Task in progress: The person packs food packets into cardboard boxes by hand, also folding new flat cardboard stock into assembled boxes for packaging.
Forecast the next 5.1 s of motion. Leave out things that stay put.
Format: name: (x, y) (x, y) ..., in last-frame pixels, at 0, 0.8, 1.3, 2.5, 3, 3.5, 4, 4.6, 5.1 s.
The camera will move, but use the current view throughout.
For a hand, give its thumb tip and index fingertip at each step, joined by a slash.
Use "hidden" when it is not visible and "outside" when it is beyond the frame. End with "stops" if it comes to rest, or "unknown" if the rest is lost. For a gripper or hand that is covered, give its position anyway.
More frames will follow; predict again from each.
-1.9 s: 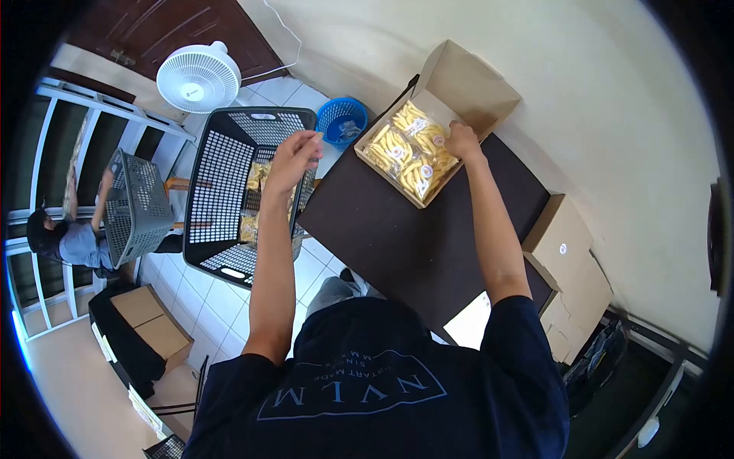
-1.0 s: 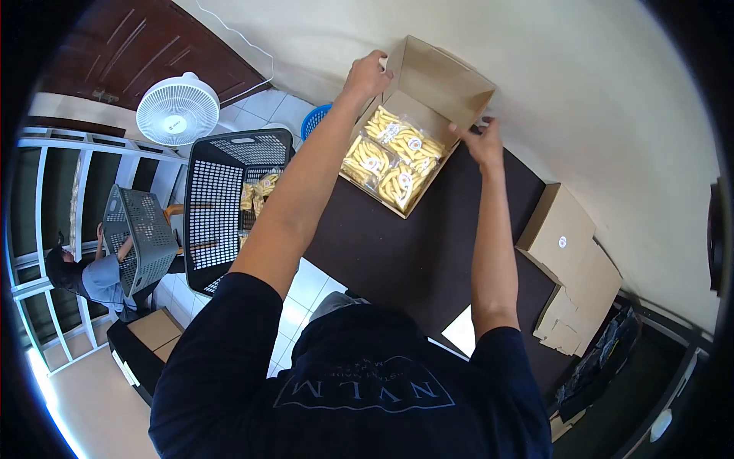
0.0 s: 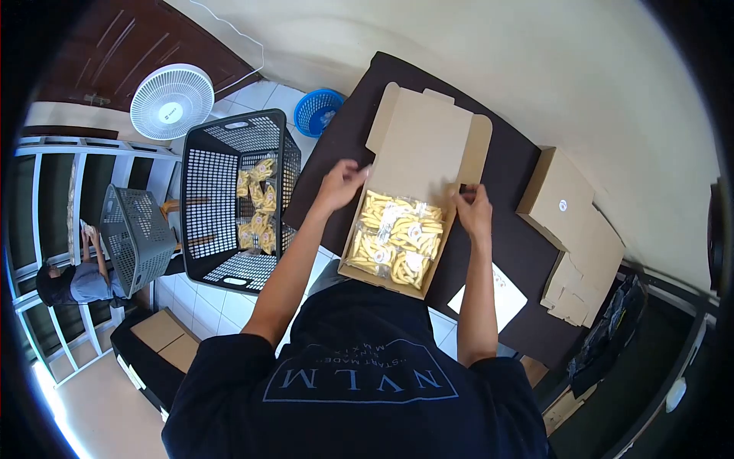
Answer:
cardboard box of food packets: (405, 218) (406, 214) (406, 218) (397, 243) (399, 178) stops
left hand: (365, 172)/(353, 165) (368, 152)/(366, 143) (367, 158)/(366, 148) (351, 261)/(348, 242) (338, 205)/(345, 185) (351, 212)/(345, 180) (354, 215)/(341, 183) (355, 215)/(340, 185) (349, 205)/(342, 184)
right hand: (453, 193)/(469, 188) (468, 178)/(471, 176) (462, 186)/(465, 190) (431, 303)/(438, 255) (424, 228)/(430, 190) (398, 230)/(401, 208) (401, 229)/(399, 210) unknown

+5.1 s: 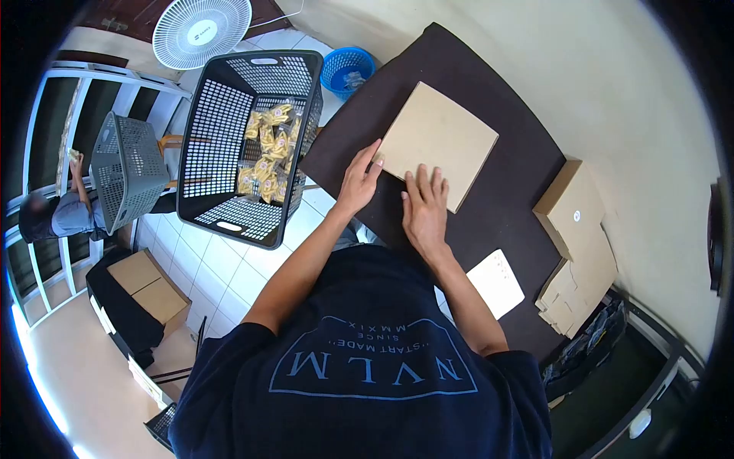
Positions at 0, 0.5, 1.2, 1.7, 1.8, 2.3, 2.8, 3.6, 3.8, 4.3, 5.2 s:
cardboard box of food packets: (437, 146) (436, 145) (436, 144) (462, 141) (462, 145) stops
round white sticker: hidden hidden hidden hidden hidden hidden hidden (511, 281) (514, 284) (527, 285) (474, 141)
left hand: (383, 162)/(378, 139) (380, 156)/(377, 143) (382, 160)/(375, 147) (417, 150)/(412, 136) (415, 154)/(407, 138) (378, 220)/(382, 211) (425, 278)/(429, 273) (492, 288)/(508, 278) (493, 288)/(508, 277) (511, 259)/(523, 248) (449, 143)/(451, 113)
right hand: (408, 194)/(412, 173) (428, 115)/(441, 92) (471, 202)/(486, 195) (485, 212)/(490, 206) (499, 236)/(501, 235) (504, 281)/(505, 280) (505, 281)/(507, 280) (512, 284)/(513, 284) (517, 289)/(516, 288) (529, 290)/(525, 286) (470, 149)/(475, 146)

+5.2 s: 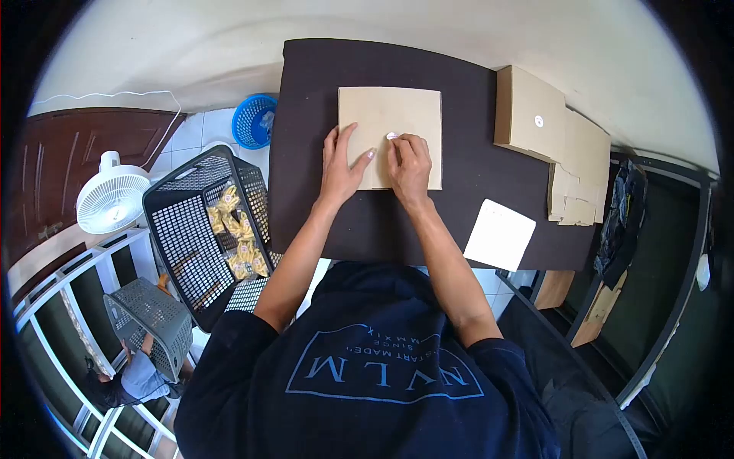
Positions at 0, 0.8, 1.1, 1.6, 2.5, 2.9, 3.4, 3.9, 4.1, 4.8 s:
cardboard box of food packets: (390, 138) (391, 137) (390, 137) (390, 137) (391, 137) (391, 138) (390, 136) (494, 137) (555, 129) (552, 123)
round white sticker: (391, 135) (387, 135) (387, 135) (388, 135) (389, 136) (389, 136) (391, 136) (502, 138) (564, 129) (562, 124)
left hand: (371, 153)/(354, 124) (370, 153)/(354, 125) (371, 154)/(353, 125) (372, 153)/(354, 125) (371, 152)/(354, 124) (371, 153)/(353, 124) (358, 157)/(334, 134) (468, 168)/(452, 135) (538, 144)/(523, 114) (543, 138)/(530, 122)
right hand: (393, 146)/(395, 141) (385, 153)/(387, 143) (385, 151)/(387, 136) (392, 147)/(394, 134) (397, 152)/(401, 134) (392, 157)/(393, 138) (436, 160)/(454, 150) (533, 178)/(532, 169) (580, 170)/(574, 164) (578, 152)/(573, 149)

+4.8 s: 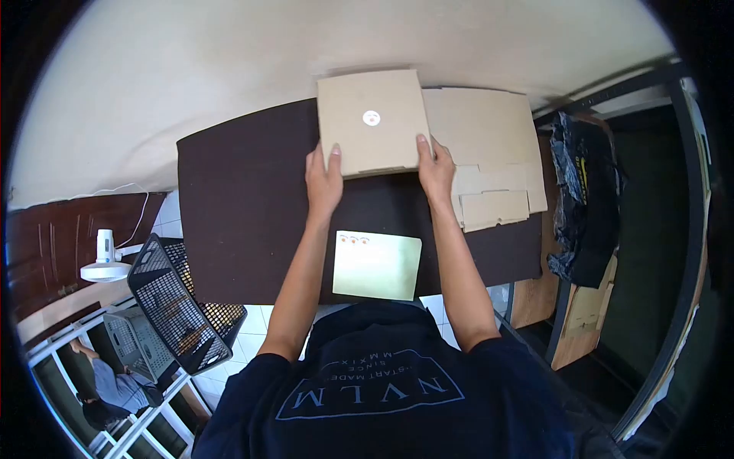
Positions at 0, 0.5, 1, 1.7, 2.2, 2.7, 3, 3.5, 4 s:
flat cardboard box blank: (486, 153) (486, 153) (475, 155) (502, 146) (562, 150) (235, 204) (242, 220) (242, 219) (229, 217)
left hand: (335, 149)/(327, 137) (312, 151)/(303, 152) (320, 167)/(333, 166) (324, 217)/(331, 213) (320, 236)/(323, 206) (191, 249)/(186, 234) (212, 261)/(200, 248) (211, 268)/(203, 253) (232, 263)/(223, 243)
right hand: (420, 137)/(427, 135) (495, 139)/(503, 144) (520, 157)/(544, 156) (555, 148)/(564, 145) (652, 260)/(666, 248) (280, 207)/(295, 194) (282, 233)/(285, 215) (272, 280)/(259, 263) (247, 240)/(241, 226)

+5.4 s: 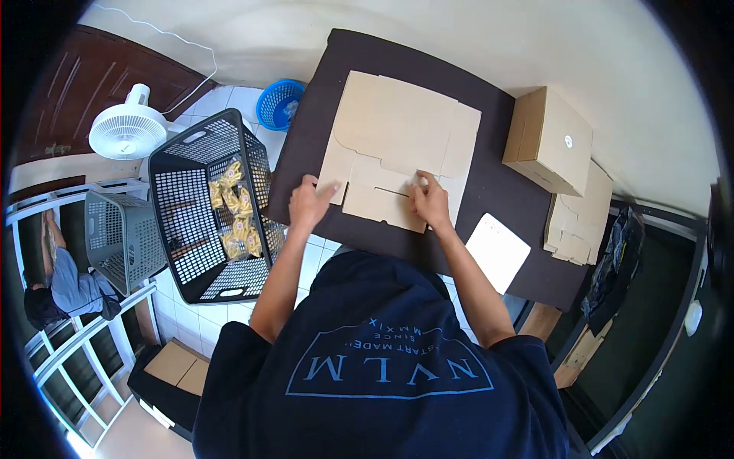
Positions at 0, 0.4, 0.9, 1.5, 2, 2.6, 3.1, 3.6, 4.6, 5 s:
flat cardboard box blank: (399, 150) (399, 148) (402, 139) (404, 132) (394, 165) (392, 167) (387, 168) (389, 172) (374, 179) (371, 179)
left hand: (335, 187)/(315, 183) (339, 191)/(319, 184) (338, 191)/(321, 184) (342, 204)/(333, 180) (389, 269)/(370, 246) (365, 213)/(352, 197) (353, 195)/(343, 179) (369, 264)/(363, 251) (336, 232)/(327, 246) (324, 225)/(306, 216)
right hand: (414, 186)/(417, 177) (424, 167)/(418, 171) (463, 85)/(459, 79) (426, 125)/(440, 101) (400, 180)/(400, 157) (378, 212)/(368, 195) (377, 212)/(367, 196) (377, 214)/(368, 197) (328, 158)/(314, 143) (336, 213)/(326, 197)

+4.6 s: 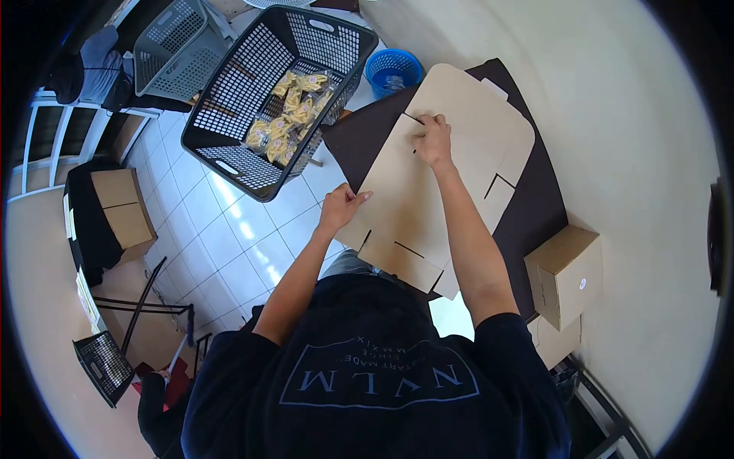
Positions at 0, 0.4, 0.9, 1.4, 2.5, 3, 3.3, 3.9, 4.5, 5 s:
flat cardboard box blank: (436, 184) (438, 182) (443, 190) (435, 191) (442, 192) (451, 191) (456, 196) (452, 190) (455, 192) (463, 196)
left hand: (369, 195)/(350, 200) (370, 181)/(362, 161) (384, 184)/(381, 160) (324, 222)/(333, 200) (347, 204)/(349, 208) (366, 216)/(368, 204) (415, 228)/(413, 213) (440, 273)/(452, 249) (440, 273)/(449, 245) (463, 284)/(471, 262)
right hand: (417, 137)/(418, 117) (387, 181)/(390, 162) (401, 177)/(409, 157) (393, 215)/(395, 192) (452, 219)/(457, 214) (489, 237)/(494, 234) (490, 236)/(495, 229) (479, 225)/(476, 224) (460, 265)/(457, 264) (515, 208)/(523, 207)

